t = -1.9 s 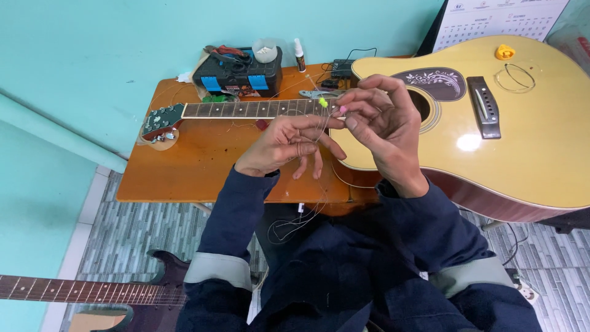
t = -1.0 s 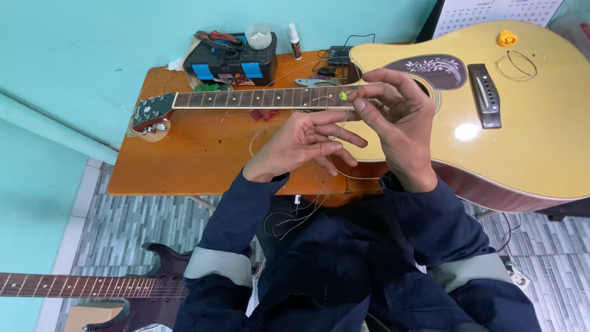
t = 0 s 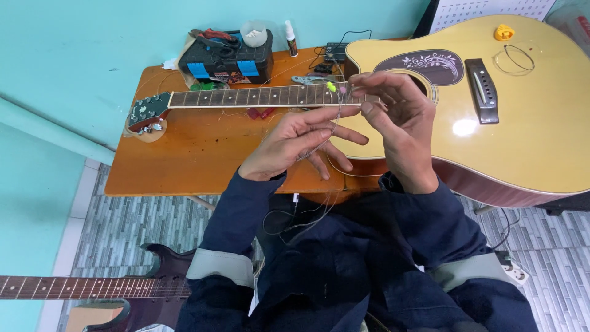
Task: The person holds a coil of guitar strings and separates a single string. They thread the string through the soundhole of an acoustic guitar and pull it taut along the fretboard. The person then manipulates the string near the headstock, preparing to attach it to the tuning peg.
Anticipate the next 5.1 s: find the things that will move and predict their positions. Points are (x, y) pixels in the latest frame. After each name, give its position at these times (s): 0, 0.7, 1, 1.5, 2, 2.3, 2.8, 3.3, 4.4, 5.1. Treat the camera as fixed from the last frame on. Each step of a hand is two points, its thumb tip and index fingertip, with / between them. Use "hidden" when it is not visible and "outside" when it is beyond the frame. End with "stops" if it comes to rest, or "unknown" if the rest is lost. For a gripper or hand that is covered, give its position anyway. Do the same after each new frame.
bundle of guitar strings with colored tags: (330, 135) (344, 143) (344, 143) (338, 150) (333, 130) (336, 127) (352, 128) (371, 105) (376, 109) (377, 105)
left hand: (330, 134)/(358, 108) (345, 146)/(362, 135) (347, 143)/(361, 136) (335, 158)/(355, 140) (332, 130)/(345, 100) (337, 132)/(346, 95) (358, 131)/(368, 92) (370, 105)/(369, 100) (373, 113)/(378, 109) (370, 115)/(376, 110)
right hand: (361, 102)/(364, 80) (338, 121)/(340, 87) (338, 128)/(344, 96) (347, 116)/(361, 86) (369, 104)/(366, 103) (348, 113)/(343, 110) (360, 112)/(357, 112) (379, 92)/(378, 86) (383, 104)/(386, 83) (386, 101)/(383, 89)

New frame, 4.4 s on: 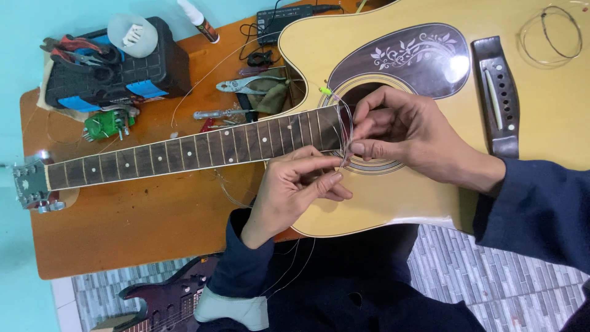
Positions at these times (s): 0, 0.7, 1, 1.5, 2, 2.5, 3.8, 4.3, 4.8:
left hand: (339, 177)/(346, 163) (336, 180)/(344, 165) (334, 177)/(343, 164) (331, 175)/(339, 158) (335, 180)/(342, 162) (335, 183)/(343, 164) (334, 187)/(312, 157) (334, 184)/(326, 153) (344, 186)/(347, 175)
right hand: (352, 154)/(353, 119) (356, 154)/(349, 134) (353, 154)/(348, 142) (354, 156)/(354, 146) (356, 157)/(348, 146) (355, 161)/(357, 141) (361, 157)/(340, 138) (360, 157)/(347, 144) (361, 157)/(353, 148)

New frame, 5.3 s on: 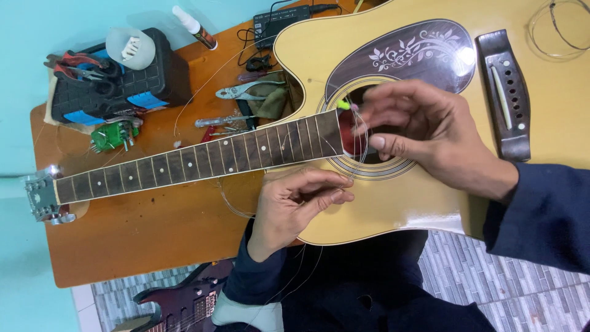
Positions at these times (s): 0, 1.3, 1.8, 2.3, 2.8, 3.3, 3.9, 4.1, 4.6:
bundle of guitar strings with colored tags: (353, 173) (363, 157) (358, 159) (363, 163) stops
left hand: (344, 198)/(347, 184) (356, 167)/(368, 164) (360, 173)/(352, 144) (364, 178)/(356, 142) (360, 174)/(352, 142) (361, 175)/(349, 131) (361, 174)/(345, 130) (361, 174)/(345, 131) (361, 176)/(348, 134)
right hand: (375, 148)/(366, 103) (373, 144)/(367, 107) (373, 143)/(373, 106) (370, 153)/(378, 117) (371, 154)/(371, 111) (369, 151)/(365, 107) stops

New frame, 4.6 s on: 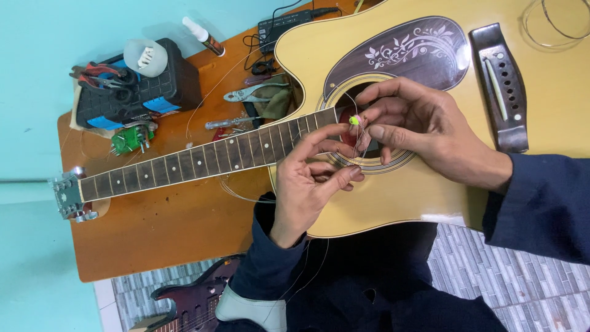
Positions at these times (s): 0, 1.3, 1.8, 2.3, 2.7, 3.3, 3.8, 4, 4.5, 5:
bundle of guitar strings with colored tags: (358, 159) (359, 165) (360, 163) (359, 163) (357, 162) (355, 163) (352, 161) (353, 164) (356, 161) (366, 149)
left hand: (359, 170)/(346, 130) (362, 172)/(344, 128) (363, 174)/(349, 132) (361, 169)/(356, 163) (364, 171)/(358, 160) (362, 169)/(349, 151) (362, 175)/(358, 146) (363, 175)/(359, 153) (365, 171)/(362, 145) (366, 154)/(370, 115)
right hand: (373, 132)/(358, 101) (371, 168)/(376, 165) (369, 147)/(381, 122) (379, 165)/(370, 127) (374, 151)/(371, 139) (377, 132)/(381, 118) (363, 167)/(362, 140) (363, 168)/(353, 145) (375, 149)/(372, 155) (427, 140)/(402, 147)

